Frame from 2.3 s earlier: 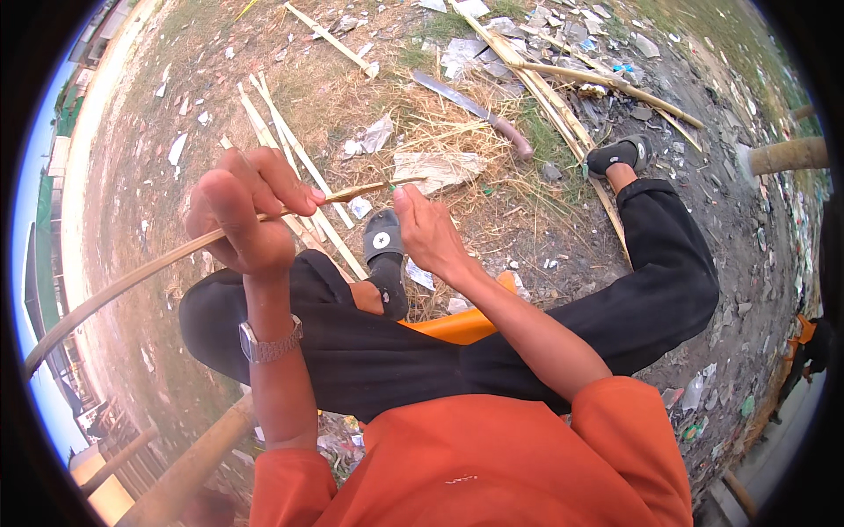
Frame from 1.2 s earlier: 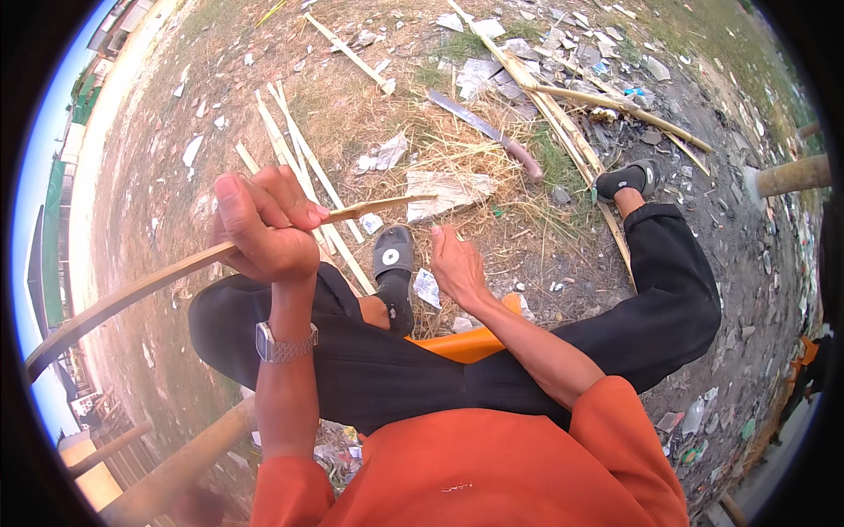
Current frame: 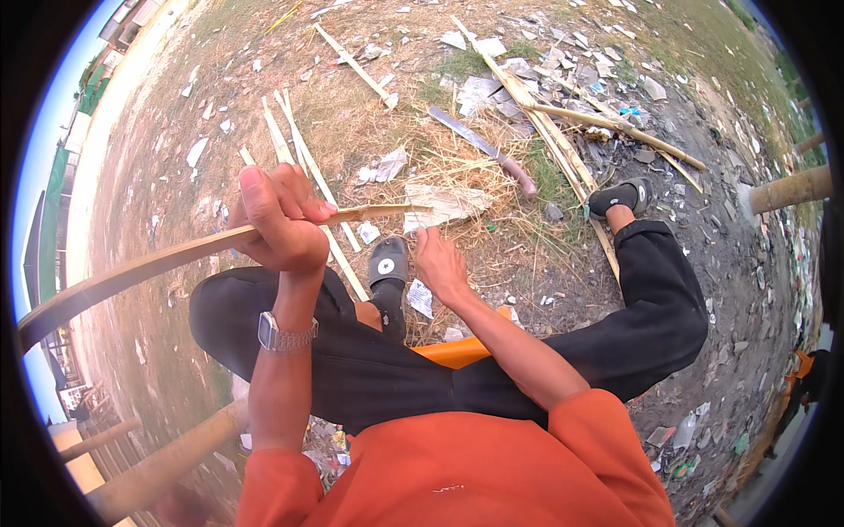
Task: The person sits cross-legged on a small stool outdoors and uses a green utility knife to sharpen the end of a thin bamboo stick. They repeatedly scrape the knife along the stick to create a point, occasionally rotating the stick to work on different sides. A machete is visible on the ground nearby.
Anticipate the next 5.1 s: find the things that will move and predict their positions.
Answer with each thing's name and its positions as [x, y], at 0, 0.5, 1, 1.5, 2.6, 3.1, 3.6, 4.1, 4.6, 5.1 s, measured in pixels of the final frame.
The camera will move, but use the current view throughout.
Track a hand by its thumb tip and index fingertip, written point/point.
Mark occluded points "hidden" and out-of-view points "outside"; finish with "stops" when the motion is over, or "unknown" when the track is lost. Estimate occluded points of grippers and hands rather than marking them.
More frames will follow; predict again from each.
long thin bamboo strip: [237, 237] [236, 246] [225, 208] [232, 222] [232, 234] [235, 231] [235, 230] [239, 234] [238, 227] [233, 232]
green utility knife: [419, 225] [403, 217] [421, 216] [429, 229] [436, 223] [416, 191] [410, 219] [408, 227] [428, 229] [421, 220]
left hand: [240, 173]/[291, 216] [235, 180]/[285, 223] [237, 151]/[286, 198] [233, 156]/[275, 201] [233, 171]/[279, 214] [240, 166]/[290, 213] [242, 166]/[290, 214] [244, 168]/[291, 213] [242, 161]/[289, 206] [236, 162]/[279, 207]
right hand: [420, 233]/[431, 243] [403, 226]/[413, 234] [420, 224]/[427, 230] [428, 231]/[429, 240] [438, 222]/[447, 233] [427, 196]/[428, 219] [413, 229]/[421, 243] [414, 228]/[418, 242] [426, 229]/[430, 241] [420, 225]/[427, 234]

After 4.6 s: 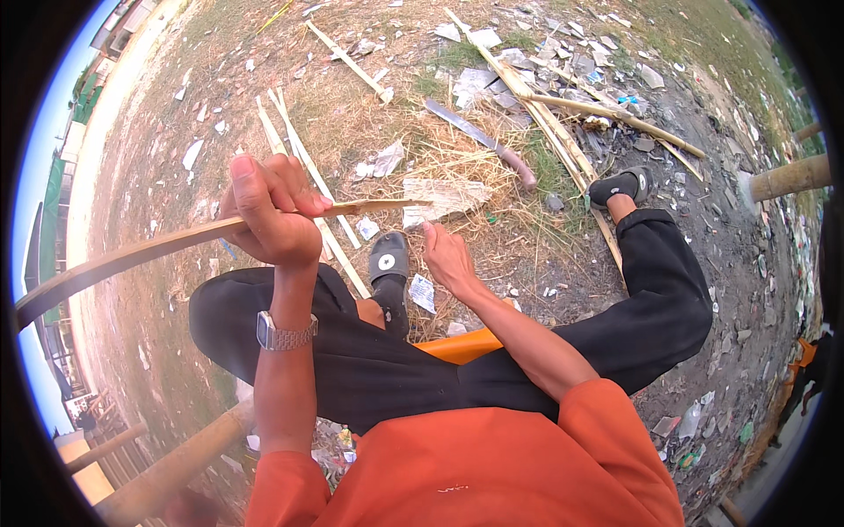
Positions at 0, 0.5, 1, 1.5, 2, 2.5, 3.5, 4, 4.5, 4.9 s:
green utility knife: [426, 220] [419, 211] [427, 206] [462, 209] [386, 199] [402, 209] [450, 227] [416, 220] [416, 215] [434, 233]
right hand: [424, 220]/[429, 232] [418, 216]/[425, 225] [426, 213]/[431, 223] [456, 210]/[470, 214] [395, 202]/[402, 214] [397, 219]/[406, 226] [439, 232]/[450, 235] [415, 226]/[424, 234] [412, 225]/[421, 231] [430, 232]/[439, 239]

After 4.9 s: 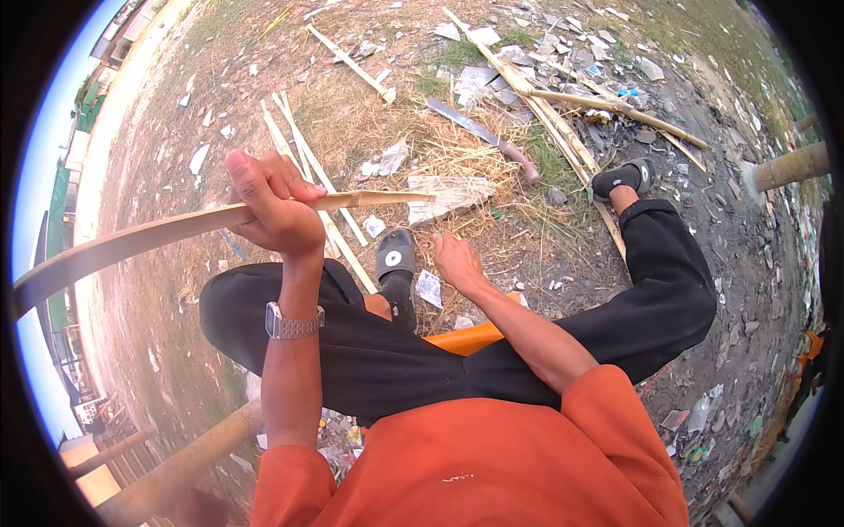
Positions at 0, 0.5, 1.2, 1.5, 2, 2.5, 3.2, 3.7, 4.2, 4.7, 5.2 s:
long thin bamboo strip: [235, 215] [240, 219] [244, 224] [249, 236] [246, 226] [245, 231] [239, 221] [240, 203] stops
green utility knife: [437, 232] [438, 236] [421, 209] [403, 213] [402, 214] [430, 221] [407, 208] [441, 201] [404, 203] [462, 227] [430, 205]
left hand: [226, 159]/[278, 197] [245, 161]/[288, 200] [260, 164]/[286, 200] [266, 174]/[294, 210] [259, 170]/[288, 204] [257, 168]/[288, 204] [251, 165]/[285, 204] [258, 156]/[297, 189] [251, 156]/[289, 190] [263, 146]/[299, 184] [257, 148]/[287, 188]
right hand: [433, 230]/[442, 237] [431, 232]/[441, 240] [424, 215]/[423, 233] [403, 215]/[405, 235] [407, 220]/[413, 231] [431, 218]/[433, 234] [407, 214]/[416, 226] [448, 210]/[450, 224] [406, 209]/[411, 221] [462, 229]/[467, 240] [432, 209]/[439, 221]

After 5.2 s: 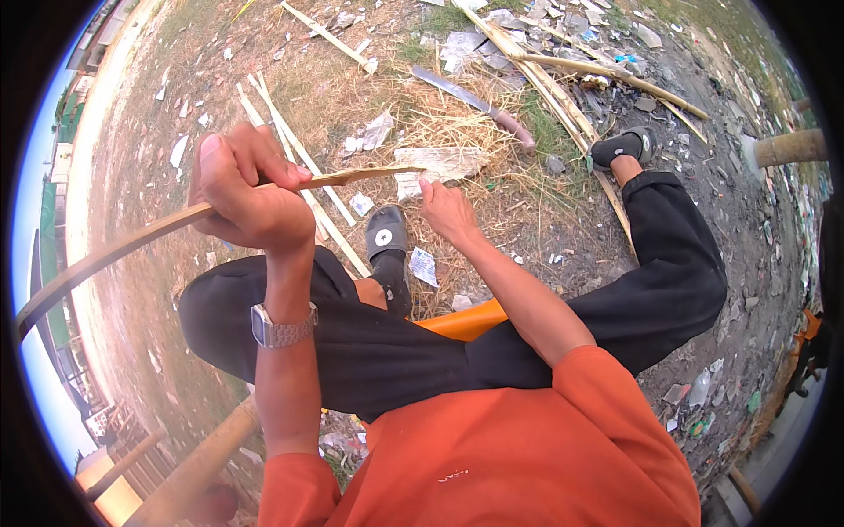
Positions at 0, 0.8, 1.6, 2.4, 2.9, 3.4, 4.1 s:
long thin bamboo strip: [198, 212] [193, 204] [202, 216] [186, 179] [195, 209] [192, 204] [206, 126]
green utility knife: [422, 178] [454, 153] [399, 183] [412, 189] [394, 188] [418, 183] [407, 164]
left hand: [206, 138]/[248, 180] [205, 136]/[244, 178] [215, 145]/[260, 183] [243, 128]/[284, 166] [212, 148]/[258, 182] [212, 144]/[253, 183] [239, 94]/[274, 136]
right hand: [424, 181]/[432, 194] [453, 155]/[462, 174] [403, 191]/[409, 209] [413, 190]/[420, 200] [397, 195]/[406, 205] [415, 190]/[425, 202] [405, 169]/[410, 181]

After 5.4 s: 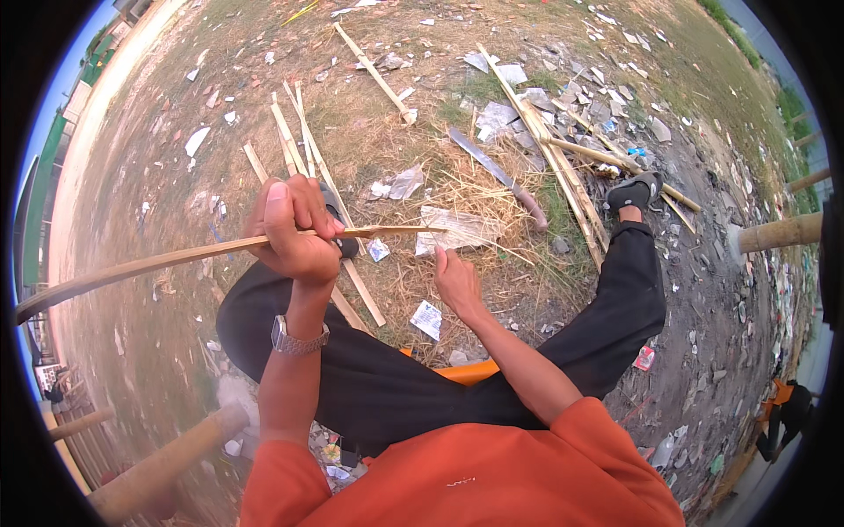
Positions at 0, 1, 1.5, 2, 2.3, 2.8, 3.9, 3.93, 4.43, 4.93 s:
long thin bamboo strip: [251, 242] [274, 180] [278, 182] [267, 227] [247, 241] [272, 216] [280, 220] [279, 224] [289, 222] [291, 232]
green utility knife: [437, 244] [445, 234] [449, 228] [419, 229] [405, 245] [418, 237] [414, 240] [413, 242] [424, 241] [460, 262]
left hand: [272, 183]/[301, 221] [301, 124]/[326, 173] [309, 129]/[336, 177] [288, 168]/[318, 206] [264, 184]/[295, 217] [294, 156]/[322, 196] [302, 156]/[332, 202] [302, 158]/[332, 203] [316, 156]/[341, 200] [316, 165]/[341, 210]
right hand: [432, 252]/[441, 262] [446, 237]/[449, 247] [451, 233]/[449, 249] [423, 236]/[427, 245] [412, 252]/[421, 259] [421, 246]/[424, 253] [413, 251]/[425, 258] [412, 253]/[425, 259] [421, 251]/[427, 257] [454, 274]/[460, 280]

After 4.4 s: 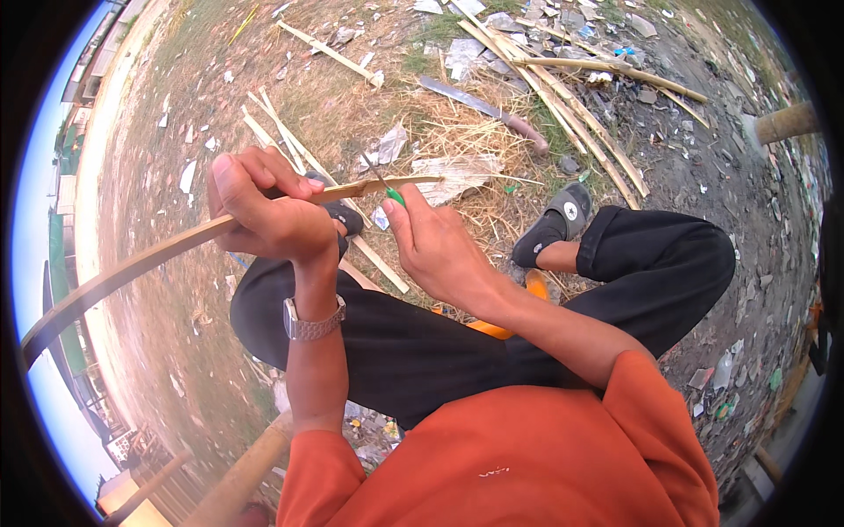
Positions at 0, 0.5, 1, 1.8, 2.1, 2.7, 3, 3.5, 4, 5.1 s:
long thin bamboo strip: [219, 227] [223, 235] [226, 227] [230, 232] [252, 227] [242, 224] [235, 231] [225, 225] [220, 207] [227, 185]
green utility knife: [394, 195] [447, 206] [393, 197] [396, 198] [426, 203] [403, 192] [394, 203] [410, 197] [414, 188] [423, 182]
left hand: [221, 157]/[265, 186] [223, 165]/[267, 195] [226, 154]/[271, 182] [238, 155]/[280, 192] [260, 150]/[300, 191] [249, 151]/[291, 190] [240, 156]/[282, 196] [236, 149]/[274, 194] [218, 141]/[267, 169] [229, 113]/[285, 152]
right hand: [391, 207]/[405, 211] [443, 220]/[454, 225] [391, 208]/[408, 208] [392, 209]/[408, 221] [422, 212]/[436, 225] [400, 204]/[412, 214] [395, 210]/[409, 214] [411, 205]/[425, 208] [407, 203]/[420, 206] [427, 187]/[430, 195]

